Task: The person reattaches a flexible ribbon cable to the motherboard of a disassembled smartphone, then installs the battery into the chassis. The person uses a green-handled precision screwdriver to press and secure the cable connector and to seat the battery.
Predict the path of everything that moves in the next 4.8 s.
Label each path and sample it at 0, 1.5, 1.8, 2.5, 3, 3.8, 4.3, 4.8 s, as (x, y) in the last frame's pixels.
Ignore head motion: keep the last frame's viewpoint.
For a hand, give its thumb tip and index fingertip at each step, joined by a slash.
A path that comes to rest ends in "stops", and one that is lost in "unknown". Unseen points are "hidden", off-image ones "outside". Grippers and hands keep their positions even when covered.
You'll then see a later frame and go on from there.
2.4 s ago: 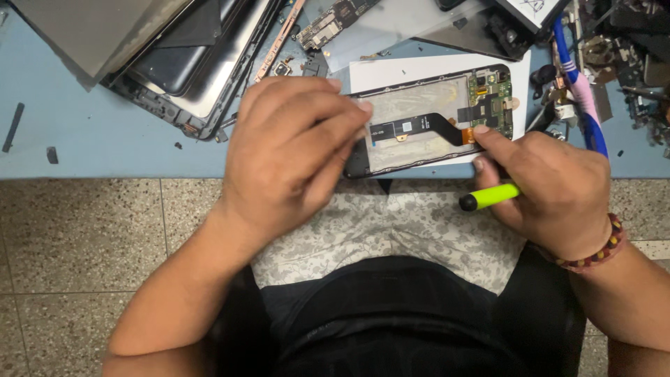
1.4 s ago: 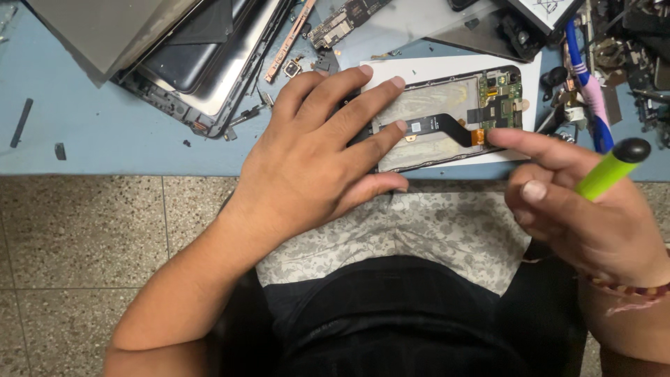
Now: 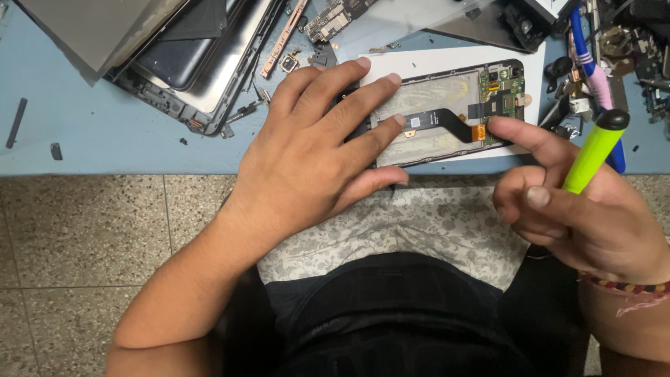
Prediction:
green-handled precision screwdriver: (588, 162) (599, 137) (595, 142) (592, 134) (595, 153) (550, 162) (572, 165) (536, 200)
black ribbon cable with orange connector: (438, 117) (437, 117) (437, 117) (441, 118) (405, 121) (344, 126) (444, 117) (434, 114)
left hand: (407, 185)/(394, 120) (405, 184)/(394, 118) (404, 184)/(394, 119) (404, 180)/(396, 114) (408, 145)/(437, 100) (357, 140)/(370, 92) (403, 167)/(408, 123) (431, 205)/(448, 141)
right hand: (533, 191)/(494, 129) (558, 173)/(498, 128) (547, 175)/(494, 127) (558, 172)/(502, 133) (553, 205)/(489, 149) (499, 200)/(467, 173) (525, 193)/(501, 171) (488, 181)/(503, 136)

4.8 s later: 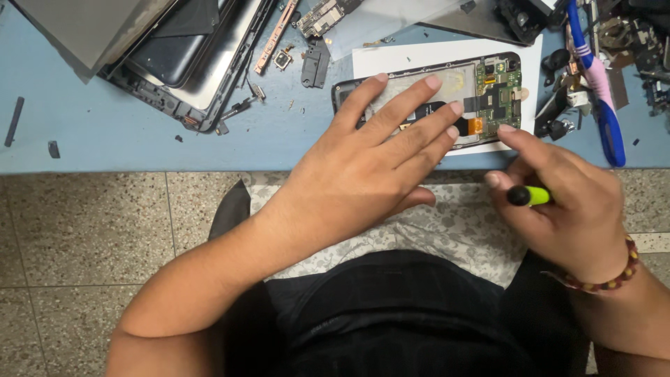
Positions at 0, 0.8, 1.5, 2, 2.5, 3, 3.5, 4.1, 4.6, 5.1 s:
green-handled precision screwdriver: (536, 196) (501, 193) (506, 189) (506, 185) (509, 186) (513, 193) (509, 234) (472, 230) (463, 227) (471, 225)
black ribbon cable with orange connector: (431, 110) (455, 123) (455, 123) (454, 123) (454, 122) (454, 121) (447, 116) (439, 109) (439, 109) (422, 111)
left hand: (430, 202)/(446, 137) (431, 199)/(449, 137) (430, 198)/(444, 138) (430, 195)/(443, 136) (428, 194)/(443, 135) (438, 191)/(463, 124) (436, 194)/(469, 116) (445, 166)/(447, 139) (443, 167)/(462, 122) (433, 171)/(464, 118)
right hand: (487, 177)/(502, 131) (476, 179)/(490, 127) (478, 180)/(490, 129) (476, 186)/(491, 127) (477, 198)/(489, 125) (478, 187)/(475, 123) (466, 217)/(463, 184) (452, 229)/(444, 206) (446, 233)/(437, 203) (460, 237)/(446, 206)

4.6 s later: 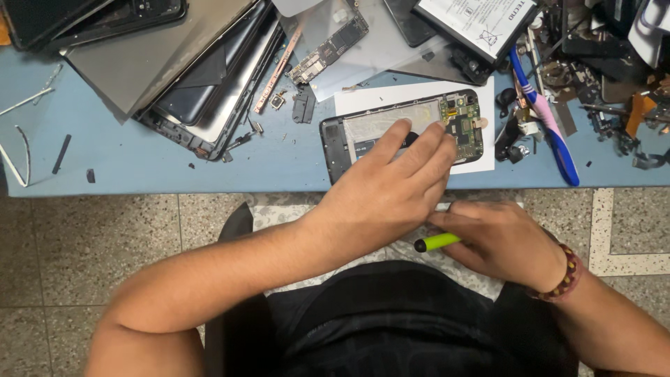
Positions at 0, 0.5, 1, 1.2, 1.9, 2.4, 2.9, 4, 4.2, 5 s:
green-handled precision screwdriver: (441, 241) (446, 236) (603, 82) (571, 63) (556, 80) stops
phone battery with white label: (477, 21) (477, 21) (477, 21) (477, 21) (471, 7) (490, 10) (433, 106) (399, 142) stops
black ribbon cable with orange connector: (410, 138) (395, 141) (399, 141) (399, 141) (399, 141) (399, 141) (399, 141) hidden hidden hidden
left hand: (426, 187)/(440, 147) (416, 191)/(439, 144) (393, 248)/(404, 235) (391, 260)/(387, 248) (390, 255)/(382, 236) (379, 231)/(369, 216) (373, 223)/(364, 211) (369, 209)/(365, 182) (362, 203)/(360, 185) (383, 217)/(370, 186)
right hand: (437, 250)/(427, 221) (450, 253)/(435, 224) (582, 119)/(601, 88) (567, 88)/(591, 63) (493, 70)/(521, 1) (530, 69)/(558, 17) (468, 151)/(470, 89) (434, 177)/(419, 127) (442, 175)/(439, 131) (449, 221)/(443, 212)

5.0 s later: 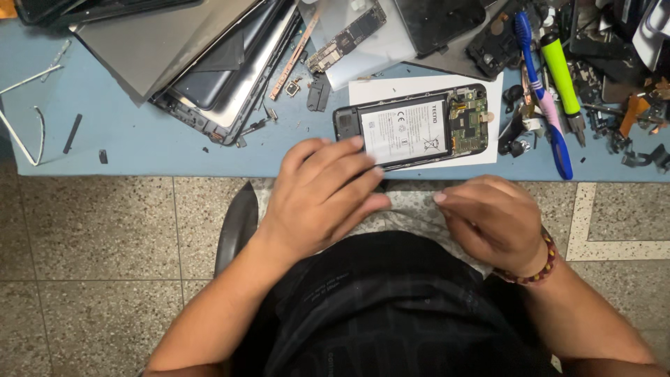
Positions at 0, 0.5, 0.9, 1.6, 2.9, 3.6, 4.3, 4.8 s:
disassembled smartphone: (411, 128) (411, 131) (418, 147) (438, 153) (450, 172) (449, 175) (457, 176) (455, 179)
phone battery with white label: (404, 132) (404, 132) (412, 152) (425, 171) (437, 195) (438, 197) (447, 197) (444, 200)
left hand: (386, 204)/(375, 174) (405, 183)/(404, 128) (413, 194)/(409, 139) (427, 188)/(394, 107) (425, 165)/(429, 137) (426, 169)/(430, 146) (433, 184)/(439, 150) (430, 176)/(437, 154)
right hand: (447, 208)/(442, 200) (425, 229)/(419, 217) (430, 192)/(401, 201) (435, 195)/(417, 188) (439, 220)/(431, 204) (434, 223)/(428, 205) (441, 220)/(431, 202) (439, 223)/(431, 205)

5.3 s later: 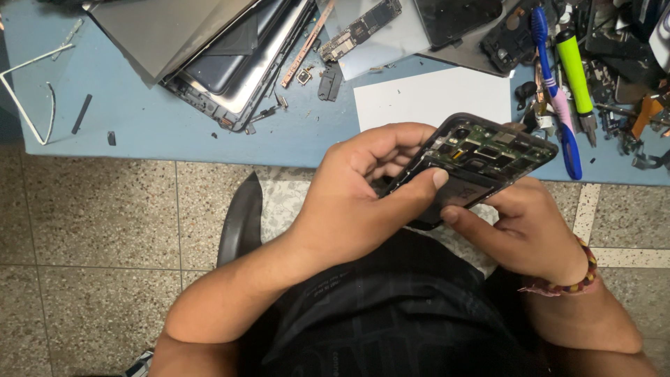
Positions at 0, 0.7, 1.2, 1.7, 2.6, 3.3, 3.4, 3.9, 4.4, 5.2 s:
disassembled smartphone: (469, 172) (466, 172) (466, 177) (460, 172) (442, 168) (386, 138) (383, 134) (417, 167) (424, 185) (418, 139)
phone battery with white label: (456, 193) (452, 193) (456, 197) (447, 195) (429, 194) (406, 150) (402, 144) (431, 168) (436, 184) (431, 139)
left hand: (441, 180)/(449, 140) (439, 171)/(446, 151) (443, 178)/(446, 161) (440, 169)/(445, 148) (428, 153)/(432, 131) (347, 134)/(354, 118) (340, 137)/(347, 118) (363, 174)/(377, 144) (362, 147)/(376, 113) (401, 185)/(403, 151)
right hand: (449, 216)/(438, 195) (443, 218)/(437, 195) (440, 218)/(435, 198) (443, 219)/(435, 199) (440, 216)/(423, 197) (554, 138)/(523, 95) (563, 140)/(538, 89) (495, 170)/(494, 121) (503, 175)/(491, 131) (488, 132)/(498, 97)

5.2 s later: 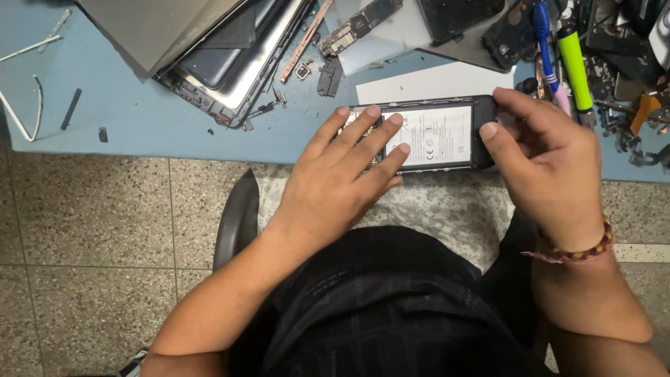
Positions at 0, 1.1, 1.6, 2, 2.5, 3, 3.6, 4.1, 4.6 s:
green-handled precision screwdriver: (576, 73) (576, 73) (572, 67) (631, 81) (584, 59) (576, 59) (565, 91) (499, 141) (540, 116)
left hand: (400, 182)/(402, 148) (403, 178)/(404, 141) (403, 176)/(405, 139) (402, 176)/(404, 140) (406, 177)/(407, 141) (402, 176)/(402, 141) (407, 179)/(399, 134) (395, 171)/(390, 161) (320, 112)/(303, 112)
right hand: (487, 129)/(497, 93) (598, 119)/(619, 93) (574, 97)/(591, 76) (633, 77)/(626, 72) (598, 65)/(604, 46) (583, 72)/(602, 49) (578, 95)/(583, 86) (516, 140)/(522, 113) (551, 117)/(565, 102)

